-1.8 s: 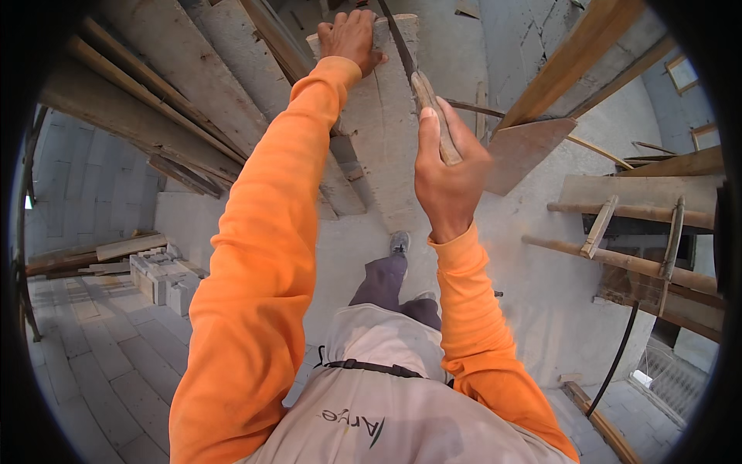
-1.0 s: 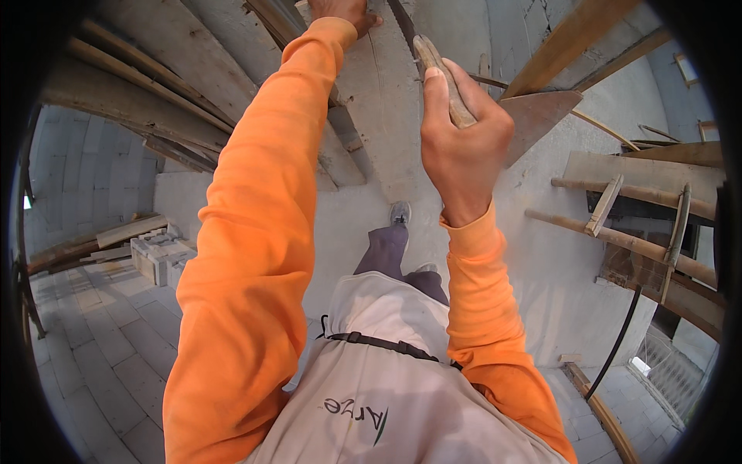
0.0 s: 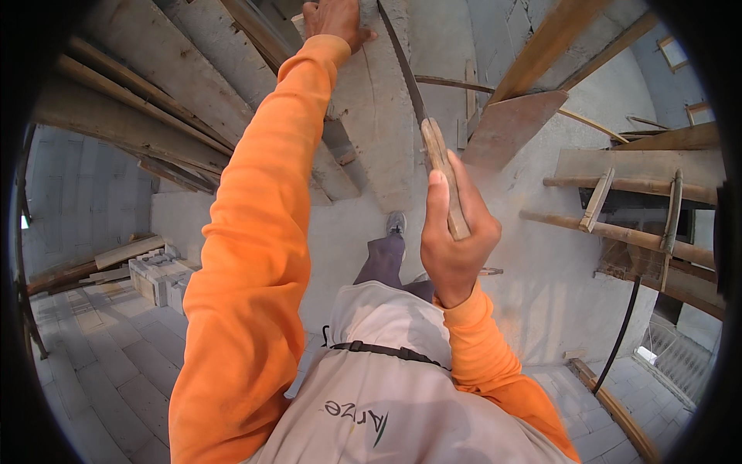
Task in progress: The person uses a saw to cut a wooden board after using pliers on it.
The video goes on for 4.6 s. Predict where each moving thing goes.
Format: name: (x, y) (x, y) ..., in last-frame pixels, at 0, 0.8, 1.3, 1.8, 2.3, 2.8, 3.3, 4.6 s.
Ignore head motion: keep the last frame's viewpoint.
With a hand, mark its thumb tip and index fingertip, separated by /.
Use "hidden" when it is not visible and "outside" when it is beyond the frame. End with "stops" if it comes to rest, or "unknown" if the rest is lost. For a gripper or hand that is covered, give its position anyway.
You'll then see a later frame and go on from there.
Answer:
hand saw with wooden handle: (419, 107) (411, 79) (416, 106) (432, 138) (429, 117) (414, 84) (429, 114) (563, 190)
left hand: (366, 28)/outside (359, 29)/outside (357, 28)/outside (360, 31)/outside (360, 30)/outside (376, 43)/(364, 7) (365, 44)/(354, 9) (379, 25)/(344, 11)
right hand: (437, 178)/(450, 153) (433, 140)/(445, 116) (437, 174)/(449, 149) (451, 206)/(467, 178) (448, 188)/(461, 161) (435, 161)/(450, 132) (445, 189)/(462, 157) (557, 311)/(568, 283)

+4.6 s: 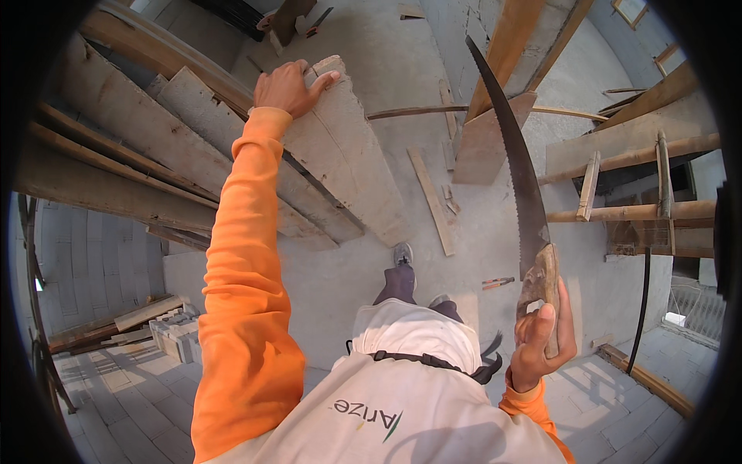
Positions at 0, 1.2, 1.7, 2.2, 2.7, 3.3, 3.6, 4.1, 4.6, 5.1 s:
hand saw with wooden handle: (529, 197) (557, 297) (483, 258) (470, 249) (479, 242) (438, 244) (432, 244) (434, 243) (430, 245) (426, 247)
wide pale wooden board: (342, 157) (460, 217) (470, 231) (471, 233) (474, 233) (462, 238) (464, 239) (470, 234) (472, 238) (475, 239)
narrow wooden slat: (431, 201) (431, 201) (431, 201) (431, 201) (431, 204) (424, 219) stops
left hand: (335, 83)/(302, 74) (344, 140)/(334, 166) (423, 205)/(419, 219) (425, 210)/(421, 215) (451, 256)/(454, 251) (415, 214)/(411, 213) (415, 208)/(413, 215) (427, 208)/(428, 208) (424, 224)/(431, 214) (424, 224)/(433, 214)
right hand: (545, 309)/(552, 281) (548, 350)/(553, 339) (469, 310)/(476, 309) (463, 279)/(469, 275) (468, 278)/(473, 272) (434, 272)/(439, 267) (429, 272)/(434, 267) (427, 270)/(434, 266) (423, 272)/(430, 267) (419, 272)/(426, 267)

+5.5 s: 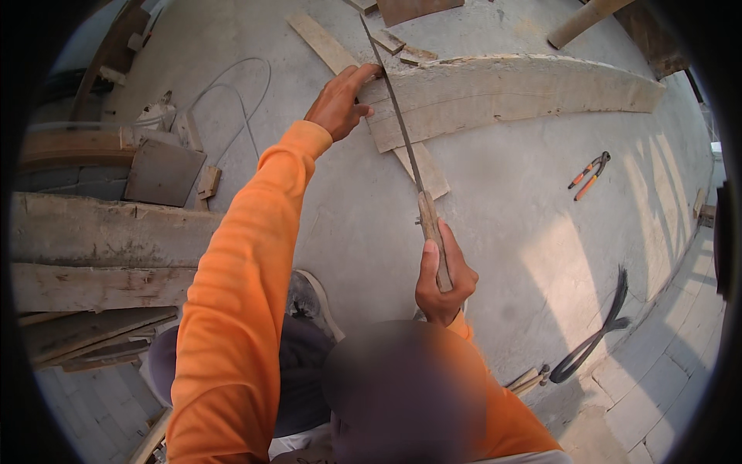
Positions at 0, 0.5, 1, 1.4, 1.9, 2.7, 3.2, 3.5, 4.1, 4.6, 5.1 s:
hand saw with wooden handle: (412, 160) (419, 188) (423, 193) (413, 155) (415, 176) (411, 134) (408, 157) (407, 133) (403, 145) (407, 163) (420, 191)
right hand: (430, 245)/(445, 220) (435, 269)/(448, 245) (439, 265)/(453, 240) (433, 227)/(447, 200) (438, 265)/(452, 239) (434, 221)/(445, 194) (436, 231)/(441, 209) (435, 211)/(440, 191) (432, 231)/(443, 205) (435, 257)/(446, 232) (446, 275)/(456, 249)

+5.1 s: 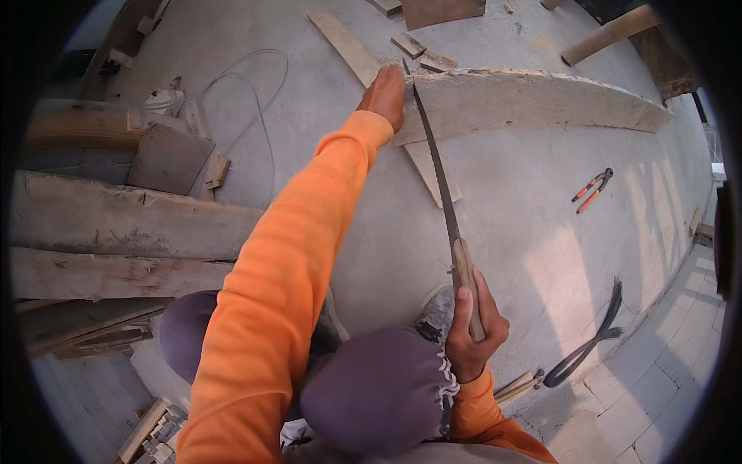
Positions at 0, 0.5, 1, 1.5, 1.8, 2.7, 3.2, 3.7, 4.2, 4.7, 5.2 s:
hand saw with wooden handle: (445, 197) (455, 211) (449, 168) (455, 185) (468, 226) (570, 294) (564, 294) (564, 294) (564, 294) (564, 294) (571, 290)
wide pale wooden board: (533, 100) (538, 104) (541, 106) (545, 102) (551, 106) (519, 78) (436, 73) (426, 146) (415, 179) (400, 180) (344, 160)
small square wood offcut: hidden hidden hidden (376, 98) (390, 115) (373, 158) (373, 158) hidden hidden hidden hidden
left hand: (403, 106)/(395, 85) (402, 107)/(396, 86) (405, 110)/(400, 90) (388, 118)/(371, 91) (402, 127)/(386, 103) (241, 79)/(268, 80) (181, 114)/(203, 102) (161, 236)/(152, 224) (96, 295)/(95, 290) (444, 160)/(427, 114) (373, 141)/(361, 98)
right hand: (463, 278)/(474, 254) (473, 289)/(485, 264) (471, 241)/(481, 218) (482, 276)/(493, 254) (476, 285)/(491, 259) (517, 291)/(538, 280) (607, 104)/(615, 80) (594, 135)/(600, 120) (315, 228)/(320, 204) (249, 259)/(241, 242) (512, 289)/(537, 289)

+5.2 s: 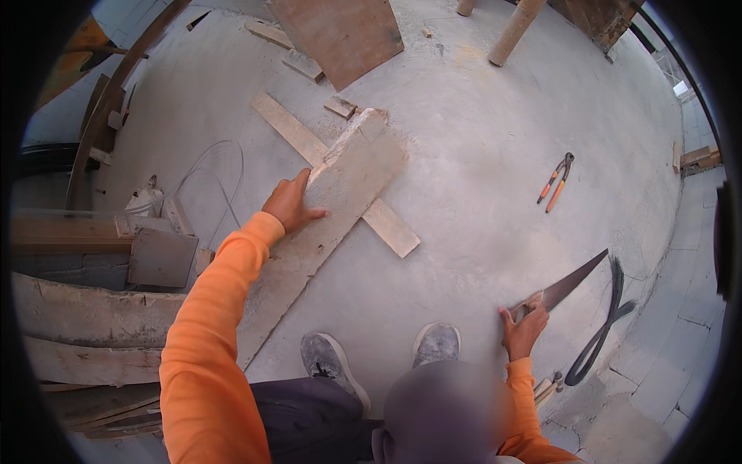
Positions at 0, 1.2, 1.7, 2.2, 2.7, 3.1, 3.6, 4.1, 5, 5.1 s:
hand saw with wooden handle: (559, 291) (412, 179) (401, 164) (393, 169) (407, 182) (430, 204) (426, 204) (458, 187) (455, 216) (454, 220)
wide pale wooden board: (304, 238) (291, 273) (289, 257) (300, 258) (301, 261) (302, 260) (307, 261) (296, 259) (312, 239) (312, 237)
left hand: (324, 214)/(305, 176) (335, 203)/(338, 154) (322, 185)/(322, 137) (326, 187)/(329, 136) (325, 186)/(327, 135) (323, 188)/(327, 138) (326, 188)/(328, 141) (333, 194)/(344, 151) (336, 201)/(348, 158) (336, 201)/(342, 156)
right hand: (501, 309)/(526, 301) (467, 248)/(468, 221) (459, 225)/(453, 200) (450, 218)/(444, 197) (459, 232)/(456, 207) (488, 258)/(483, 234) (484, 259)/(479, 237) (529, 270)/(522, 244) (533, 298)/(532, 276) (532, 299)/(533, 278)

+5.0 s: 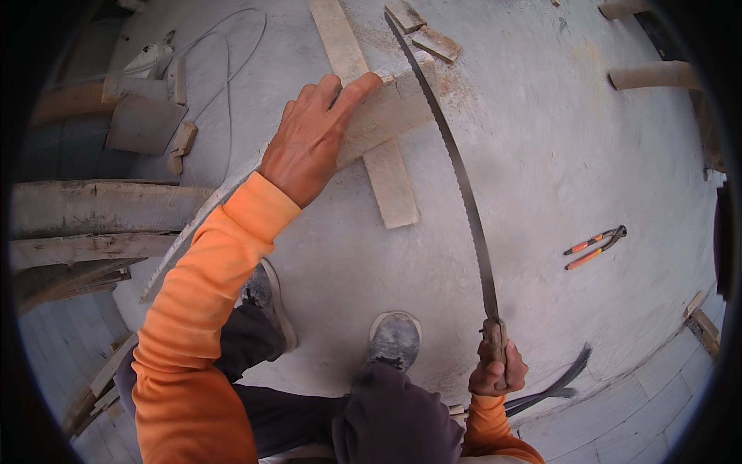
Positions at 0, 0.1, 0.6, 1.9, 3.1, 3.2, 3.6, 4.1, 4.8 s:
hand saw with wooden handle: (473, 220) (469, 223) (453, 224) (441, 161) (426, 115) (443, 143) (403, 87) (414, 90) (479, 219)
wide pale wooden board: (278, 174) (279, 172) (291, 169) (251, 210) (244, 194) (243, 195) (240, 196) (243, 193) (248, 194)
left hand: (334, 133)/(371, 84) (335, 131)/(365, 79) (332, 109)/(354, 52) (340, 121)/(363, 64) (360, 111)/(345, 70) stops
right hand: (492, 366)/(508, 341) (491, 364)/(507, 344) (490, 370)/(509, 341) (473, 268)/(483, 239) (490, 218)/(492, 183) (498, 248)/(502, 217) (471, 198)/(474, 159) (478, 193)/(480, 155) (517, 323)/(525, 291)

